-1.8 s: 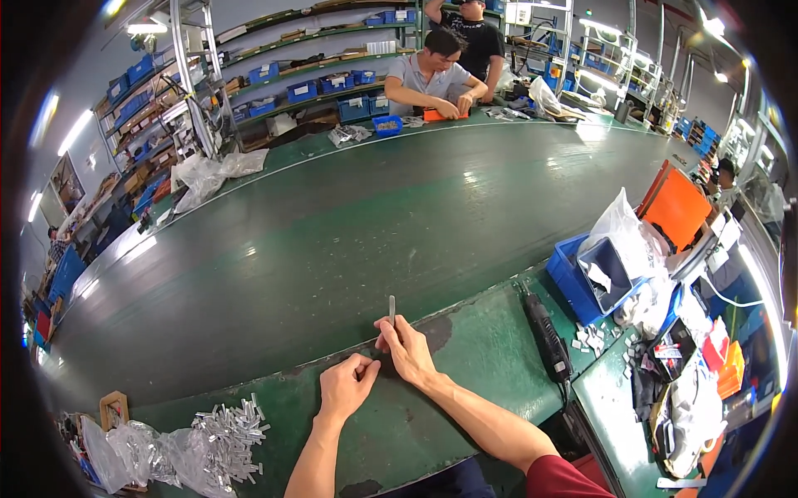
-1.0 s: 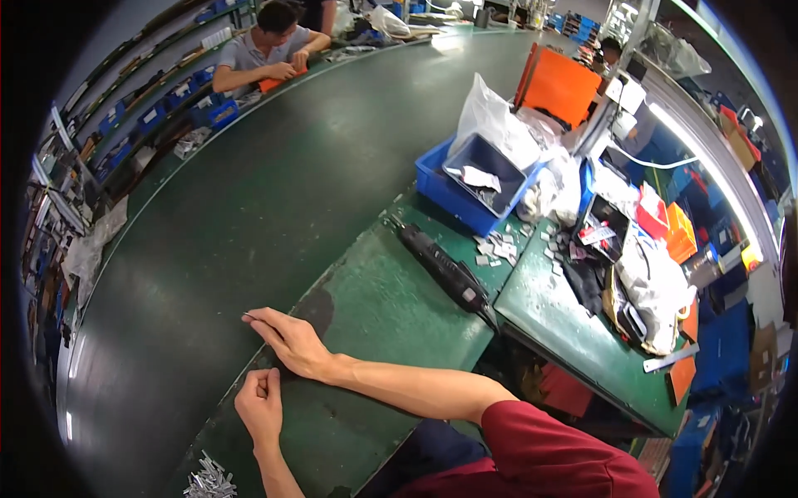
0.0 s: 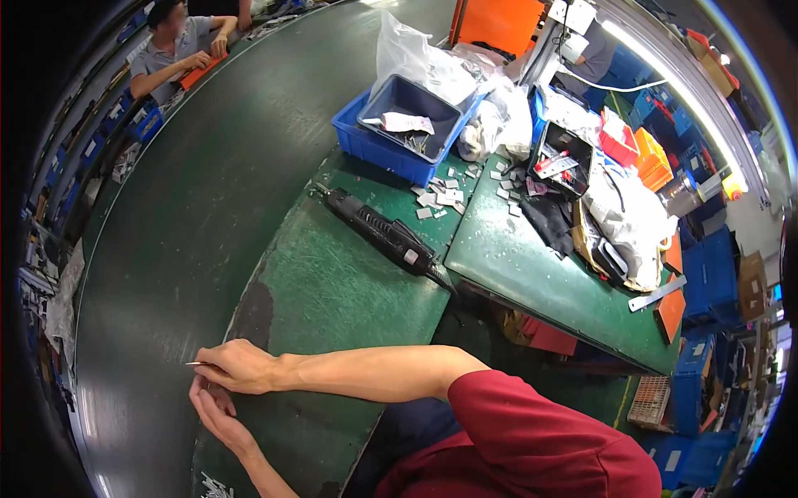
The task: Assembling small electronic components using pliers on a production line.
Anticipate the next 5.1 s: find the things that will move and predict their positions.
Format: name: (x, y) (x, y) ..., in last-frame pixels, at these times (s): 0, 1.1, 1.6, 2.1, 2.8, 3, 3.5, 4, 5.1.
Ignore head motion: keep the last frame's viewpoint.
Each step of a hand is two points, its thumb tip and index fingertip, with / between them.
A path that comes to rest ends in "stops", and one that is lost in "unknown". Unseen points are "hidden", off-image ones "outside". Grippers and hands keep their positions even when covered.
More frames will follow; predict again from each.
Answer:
metal tweezers: (197, 364) (207, 377) (218, 369) (211, 349) (212, 328) (212, 338) (203, 333) (205, 331) (210, 331)
left hand: (198, 391)/(202, 371) (202, 393)/(214, 377) (212, 386)/(229, 375) (203, 395)/(202, 378) outside outside outside outside outside/(272, 490)
right hand: (200, 370)/(203, 366) (207, 387)/(207, 380) (215, 377)/(217, 371) (209, 361)/(205, 348) (212, 342)/(215, 339) (210, 353)/(212, 350) stops

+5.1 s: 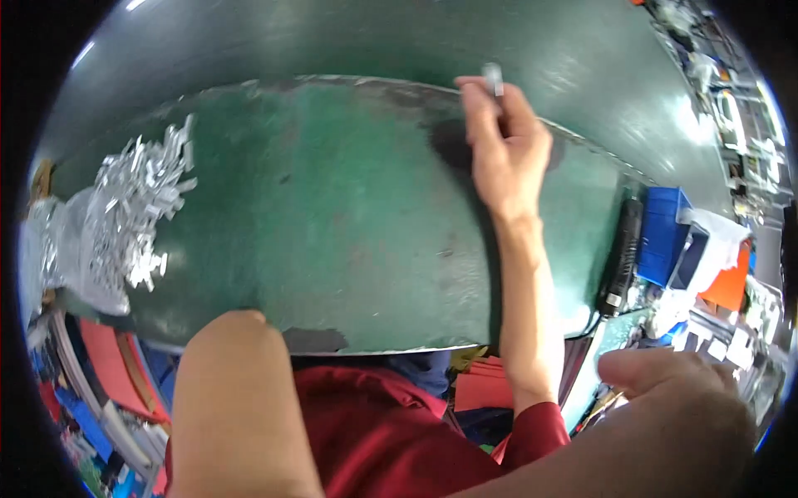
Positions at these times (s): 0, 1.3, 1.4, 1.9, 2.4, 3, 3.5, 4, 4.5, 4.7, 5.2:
metal tweezers: (495, 85) (481, 91) (476, 96) (517, 112) (589, 124) (536, 84) (540, 105) (532, 94) stops
left hand: (521, 454)/(522, 426) outside/(589, 471) outside/(626, 449) unknown
right hand: (468, 91)/(461, 84) (459, 95)/(455, 90) (465, 103)/(463, 98) (461, 96)/(461, 89) (577, 110)/(548, 97) (532, 82)/(502, 85) (556, 90)/(514, 79) (534, 75)/(510, 72) (531, 75)/(506, 73) stops

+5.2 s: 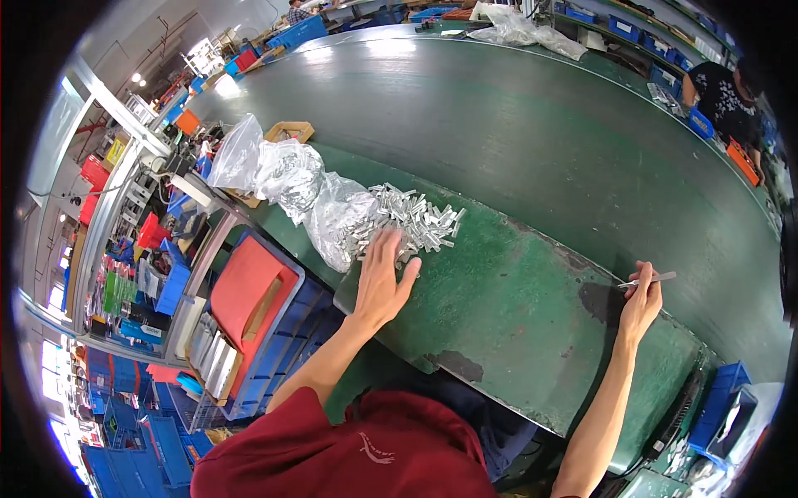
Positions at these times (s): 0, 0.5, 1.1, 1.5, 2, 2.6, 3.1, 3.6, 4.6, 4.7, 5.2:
metal tweezers: (647, 280) (647, 280) (647, 278) (647, 278) (646, 277) (647, 277) (644, 275) (641, 274) (635, 279) (638, 283) (629, 279)
left hand: (411, 264)/(393, 232) (381, 224)/(378, 213) (369, 188)/(375, 184) (373, 192)/(374, 187) (380, 189)/(384, 183) (359, 229)/(351, 217) (363, 209)/(354, 204) (363, 211)/(356, 215) (561, 261)/(566, 249) (572, 277)/(580, 262) (562, 284)/(572, 273)
right hand: (647, 264)/(633, 264) (646, 264)/(631, 266) (643, 264)/(629, 265) (643, 263)/(629, 265) (641, 263)/(627, 265) (642, 264)/(628, 266) (639, 262)/(626, 264) (634, 263)/(620, 267) (630, 266)/(617, 264) (631, 270)/(620, 264) (620, 269)/(611, 266)

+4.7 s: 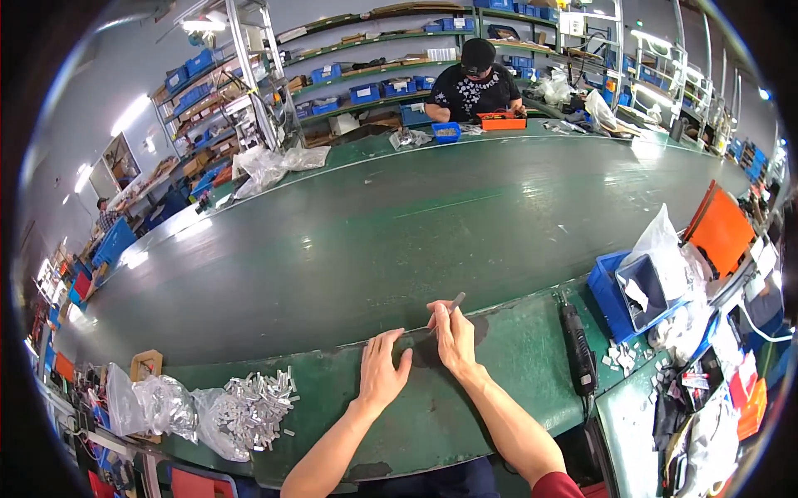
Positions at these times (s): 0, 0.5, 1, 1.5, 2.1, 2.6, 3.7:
left hand: (397, 351)/(392, 336) (394, 361)/(393, 348) (394, 362)/(396, 354) stops

